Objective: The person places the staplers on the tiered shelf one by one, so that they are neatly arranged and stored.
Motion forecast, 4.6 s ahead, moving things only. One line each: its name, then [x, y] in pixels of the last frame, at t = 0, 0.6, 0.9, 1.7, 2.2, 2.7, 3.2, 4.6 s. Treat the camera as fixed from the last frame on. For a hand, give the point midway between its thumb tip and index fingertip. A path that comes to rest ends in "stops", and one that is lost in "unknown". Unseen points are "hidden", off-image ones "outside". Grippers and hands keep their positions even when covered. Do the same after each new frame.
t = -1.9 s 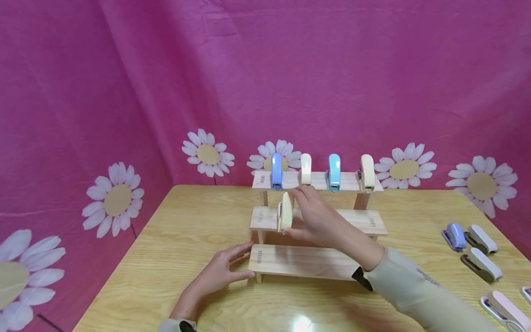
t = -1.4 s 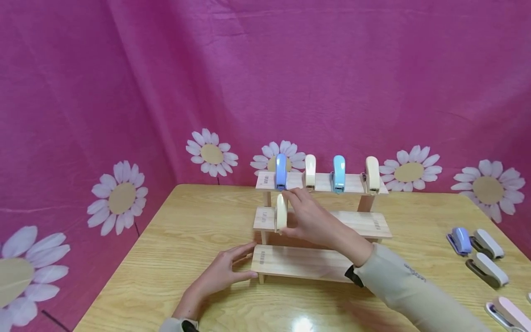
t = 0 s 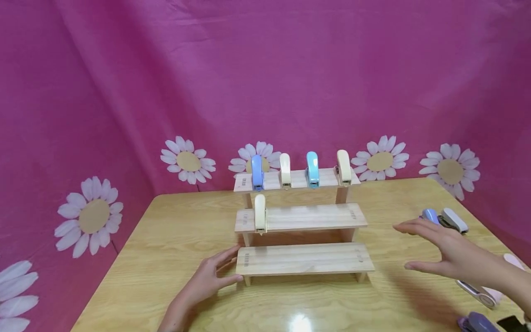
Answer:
periwinkle blue stapler: [479, 324] [479, 324] [479, 324] [486, 331] [475, 314] [454, 268] [399, 229] [291, 212]
right hand: [395, 244] [464, 309] [477, 321] [476, 322] [468, 309] [452, 266] [399, 228] [293, 211]

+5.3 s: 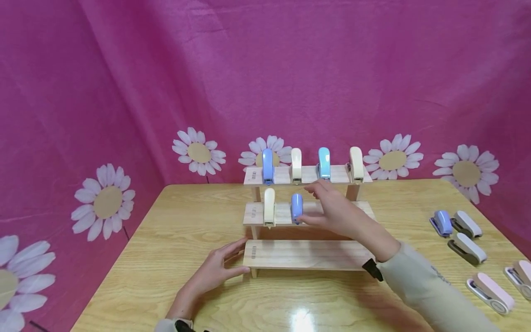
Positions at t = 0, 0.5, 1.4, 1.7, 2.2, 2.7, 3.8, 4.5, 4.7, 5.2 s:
pink stapler: [492, 292] [492, 292] [492, 292] [492, 292] [499, 293] [496, 290] [380, 215] [330, 210] stops
right hand: [303, 202] [362, 210] [468, 269] [476, 281] [493, 288] [494, 286] [383, 216] [334, 209] stops

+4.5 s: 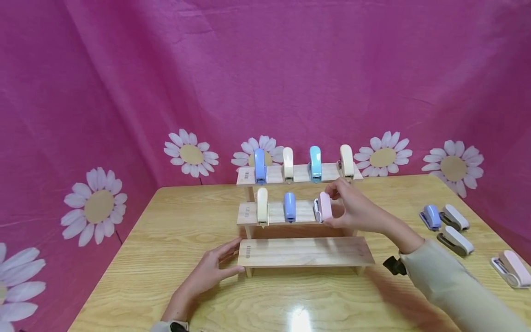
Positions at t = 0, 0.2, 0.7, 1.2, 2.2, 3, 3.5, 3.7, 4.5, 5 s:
pink stapler: [512, 268] [512, 268] [512, 268] [512, 268] [512, 268] [511, 264] [511, 262] [494, 247] [387, 204] [353, 204]
right hand: [327, 206] [325, 205] [326, 205] [387, 214] [493, 258] unknown

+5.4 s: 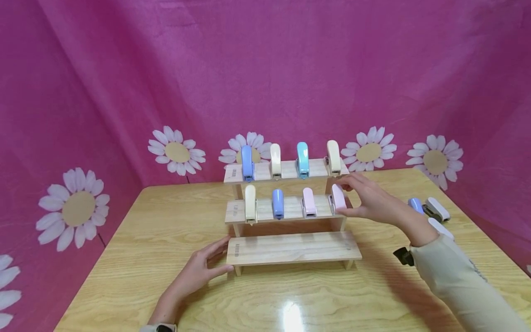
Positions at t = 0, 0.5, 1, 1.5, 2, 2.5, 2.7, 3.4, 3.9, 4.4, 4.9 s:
white and gray stapler: [442, 229] [442, 229] [442, 229] [442, 229] [446, 237] [443, 236] [429, 230] [359, 216] [292, 233] [262, 246] [257, 245]
right hand: [336, 196] [370, 189] [414, 209] [428, 225] [442, 235] [440, 234] [428, 230] [362, 216] [297, 230] [265, 242] [260, 242]

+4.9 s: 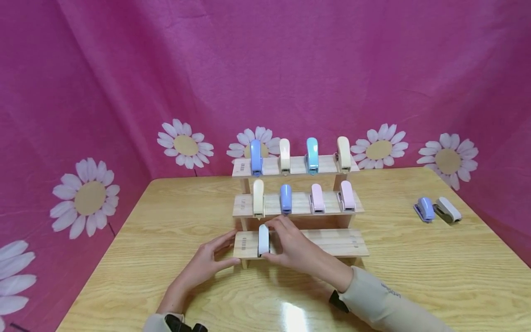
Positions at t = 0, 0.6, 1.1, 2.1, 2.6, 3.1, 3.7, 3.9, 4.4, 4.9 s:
periwinkle blue stapler: [424, 209] [424, 209] [424, 209] [425, 208] [425, 210] [418, 197] [361, 214] [331, 231] [305, 240] [300, 240]
right hand: [267, 237] [278, 228] [361, 193] [421, 205] [423, 208] [420, 199] [365, 211] [335, 226] [307, 237] [300, 237]

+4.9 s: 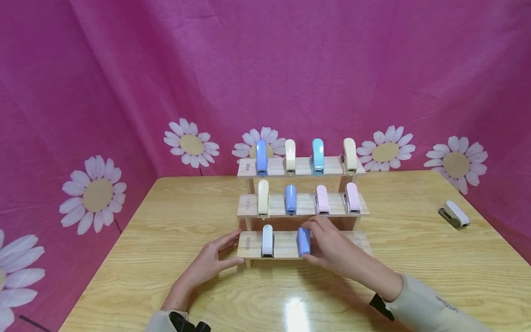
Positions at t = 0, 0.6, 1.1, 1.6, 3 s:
right hand: [304, 238] [351, 202] [420, 191] [451, 207] unknown

